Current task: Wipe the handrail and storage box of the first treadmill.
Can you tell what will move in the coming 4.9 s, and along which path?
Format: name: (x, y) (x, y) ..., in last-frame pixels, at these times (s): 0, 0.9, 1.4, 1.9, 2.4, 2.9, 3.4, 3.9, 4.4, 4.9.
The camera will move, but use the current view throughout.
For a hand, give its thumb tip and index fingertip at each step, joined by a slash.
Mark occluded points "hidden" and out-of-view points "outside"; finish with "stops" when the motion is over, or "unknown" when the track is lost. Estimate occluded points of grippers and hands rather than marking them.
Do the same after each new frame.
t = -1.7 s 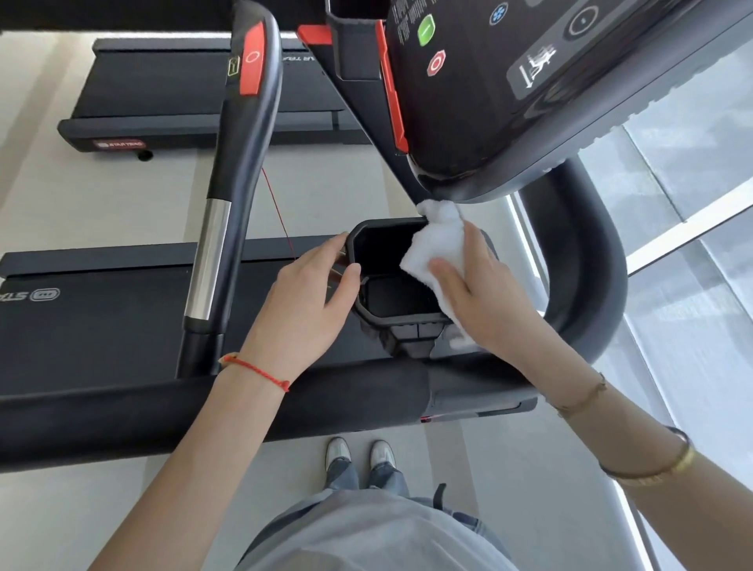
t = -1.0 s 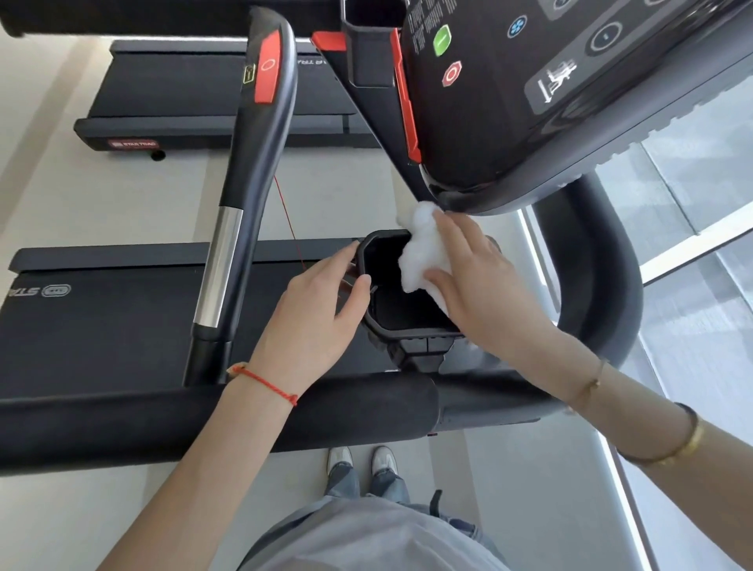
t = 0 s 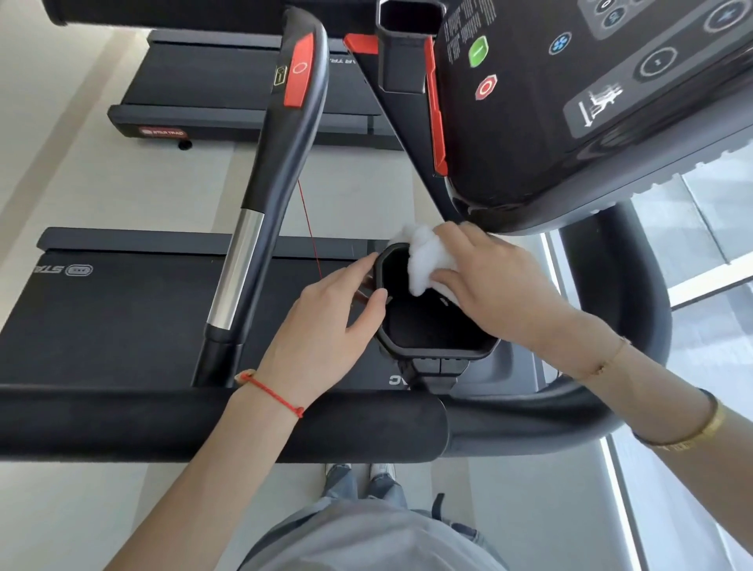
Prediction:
white cleaning cloth: (426, 259) (474, 313) (462, 308) (464, 310) (464, 299) (463, 279) (407, 267) (419, 259) (448, 267) (450, 300)
right hand: (430, 268)/(436, 233) (501, 341)/(466, 315) (459, 332)/(468, 318) (470, 348)/(469, 316) (455, 303)/(461, 249) (453, 290)/(477, 234) (407, 283)/(399, 223) (440, 276)/(424, 232) (443, 289)/(453, 233) (454, 310)/(433, 271)

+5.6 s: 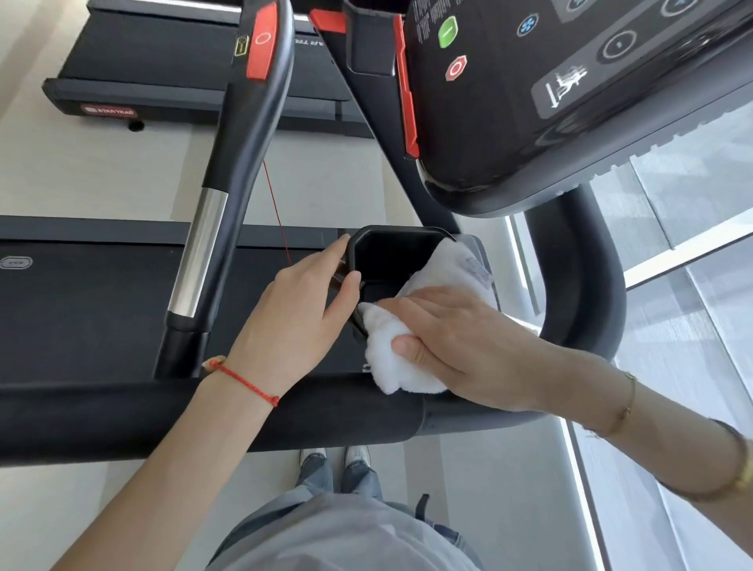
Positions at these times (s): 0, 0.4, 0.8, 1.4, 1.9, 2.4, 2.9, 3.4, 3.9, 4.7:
white cleaning cloth: (421, 316) (414, 332) (397, 333) (391, 328) (444, 303) (470, 260) (430, 255) (394, 250) (429, 259) (459, 330)
left hand: (355, 272)/(349, 229) (356, 273)/(350, 229) (355, 273)/(351, 228) (355, 274)/(349, 228) (355, 271)/(351, 228) (356, 272)/(352, 230) (355, 271)/(355, 231) (355, 273)/(357, 230) (356, 271)/(362, 233) (336, 328)/(340, 279)
right hand: (393, 336)/(379, 314) (396, 372)/(386, 328) (371, 360)/(407, 331) (358, 357)/(396, 330) (422, 345)/(435, 294) (461, 276)/(493, 220) (407, 263)/(435, 212) (391, 272)/(377, 209) (419, 279)/(436, 206) (459, 363)/(457, 297)

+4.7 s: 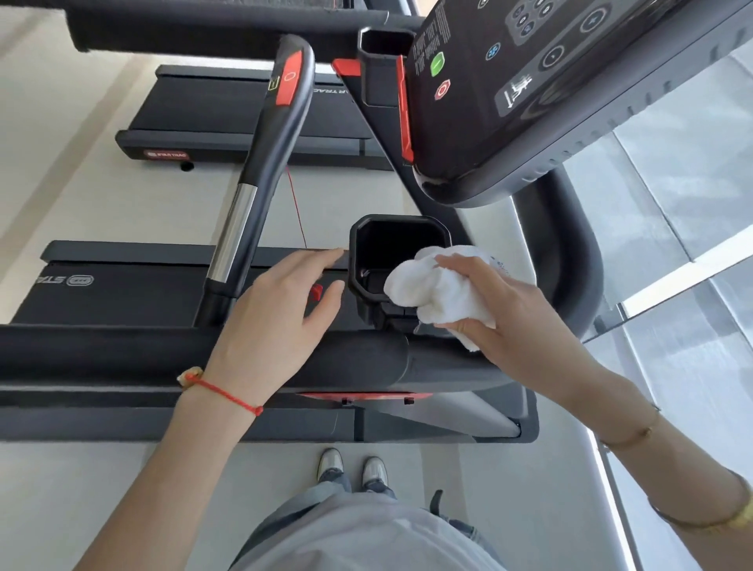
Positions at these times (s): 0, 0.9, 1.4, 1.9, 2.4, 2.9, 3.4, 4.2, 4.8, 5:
white cleaning cloth: (440, 290) (418, 337) (346, 333) (176, 347) (168, 351) (111, 347) outside outside outside outside
left hand: (336, 283)/(341, 248) (268, 342)/(280, 318) (174, 347)/(193, 327) (44, 348)/(70, 324) outside/(11, 322) outside outside outside outside outside
right hand: (440, 318)/(438, 263) (397, 416)/(387, 339) (297, 388)/(313, 320) (101, 373)/(160, 314) (104, 369)/(178, 314) (40, 354)/(122, 315) outside outside outside outside

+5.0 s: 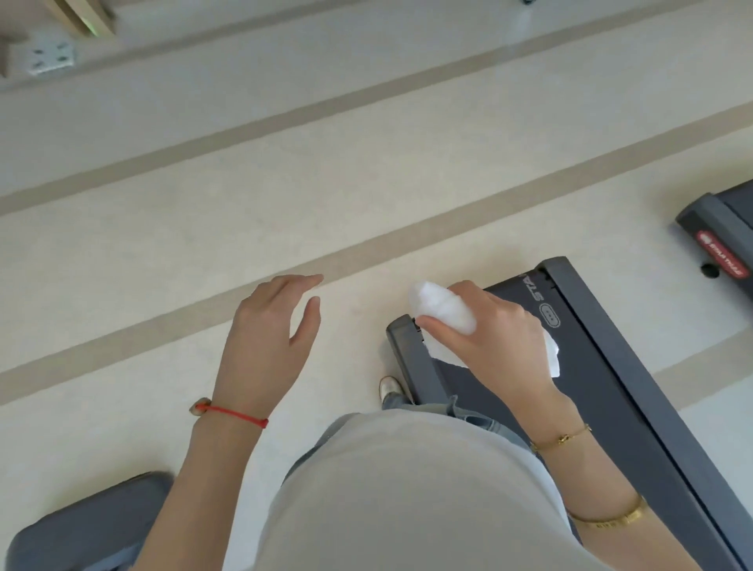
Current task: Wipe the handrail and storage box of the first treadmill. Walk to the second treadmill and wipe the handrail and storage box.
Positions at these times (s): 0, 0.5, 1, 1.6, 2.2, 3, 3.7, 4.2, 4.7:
white cleaning cloth: (452, 318) (413, 157) (421, 42) (542, 16) (718, 4) outside outside outside outside
left hand: (308, 304)/(317, 282) (309, 145)/(314, 136) (341, 13)/(350, 11) outside outside outside outside outside outside
right hand: (424, 318)/(455, 306) (391, 157)/(417, 154) (404, 36)/(428, 43) (530, 3)/(547, 21) outside/(721, 11) outside outside outside outside

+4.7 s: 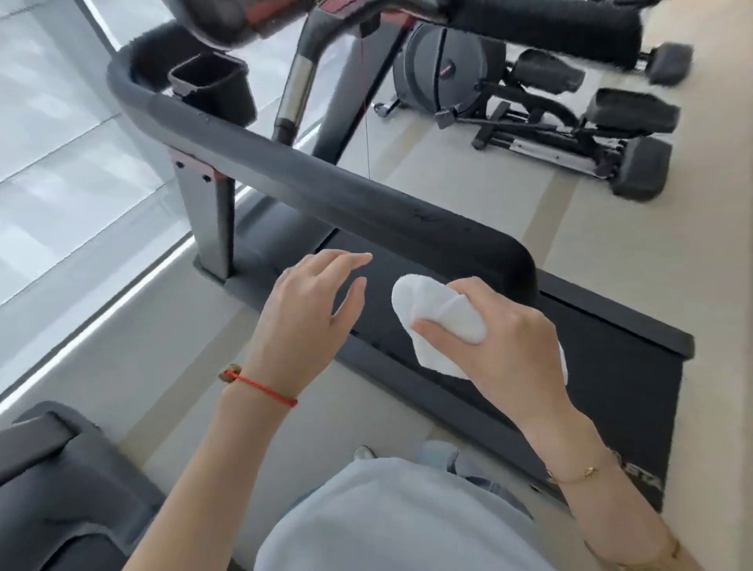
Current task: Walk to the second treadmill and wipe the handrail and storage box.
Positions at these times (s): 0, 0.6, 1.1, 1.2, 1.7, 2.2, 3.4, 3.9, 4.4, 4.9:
white cleaning cloth: (447, 318) (535, 194) (519, 152) (498, 173) (456, 231) (392, 208) (466, 240) (485, 236) (456, 230) (332, 180)
left hand: (356, 281)/(364, 260) (408, 201)/(421, 183) (399, 182)/(412, 166) (399, 178)/(412, 162) (361, 173)/(377, 161) (321, 168)/(337, 160) (356, 208)/(363, 181) (370, 203)/(377, 184) (367, 204)/(374, 181) (261, 149)/(274, 132)
right hand: (421, 318)/(447, 305) (519, 174)/(555, 184) (514, 124)/(544, 145) (491, 156)/(517, 171) (445, 194)/(444, 206) (357, 173)/(386, 192) (469, 204)/(467, 235) (505, 214)/(494, 227) (439, 190)/(449, 228) (305, 141)/(331, 166)

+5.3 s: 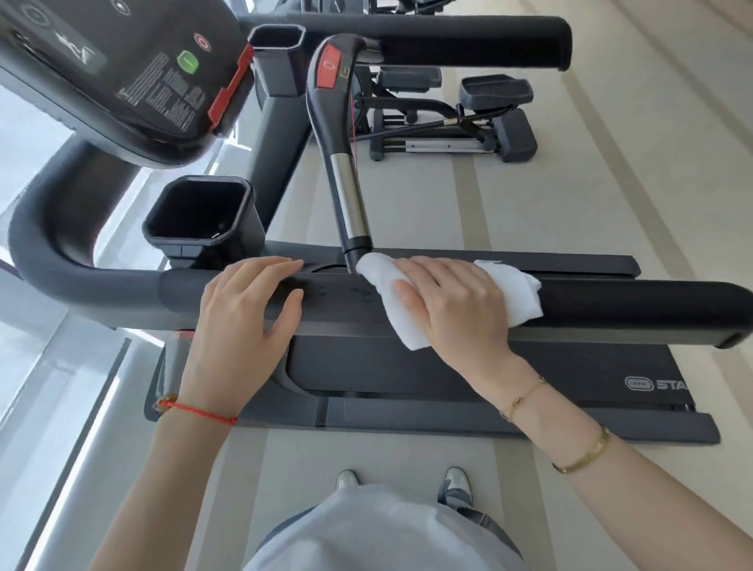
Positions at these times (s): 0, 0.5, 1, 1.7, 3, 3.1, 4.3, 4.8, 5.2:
white cleaning cloth: (438, 297) (329, 287) (305, 289) (303, 290) (331, 290) (344, 291) (528, 300) (687, 304) (729, 300)
left hand: (291, 294)/(296, 268) (194, 284)/(206, 266) (194, 286)/(204, 264) (196, 283)/(205, 266) (194, 284)/(205, 266) (205, 286)/(215, 268) (434, 284)/(441, 271) (554, 283)/(551, 277) (651, 291)/(638, 284)
right hand: (406, 269)/(409, 262) (280, 280)/(295, 261) (263, 277)/(282, 259) (253, 273)/(278, 262) (296, 282)/(311, 260) (312, 283)/(324, 261) (495, 270)/(504, 285) (673, 270)/(664, 293) outside/(729, 277)

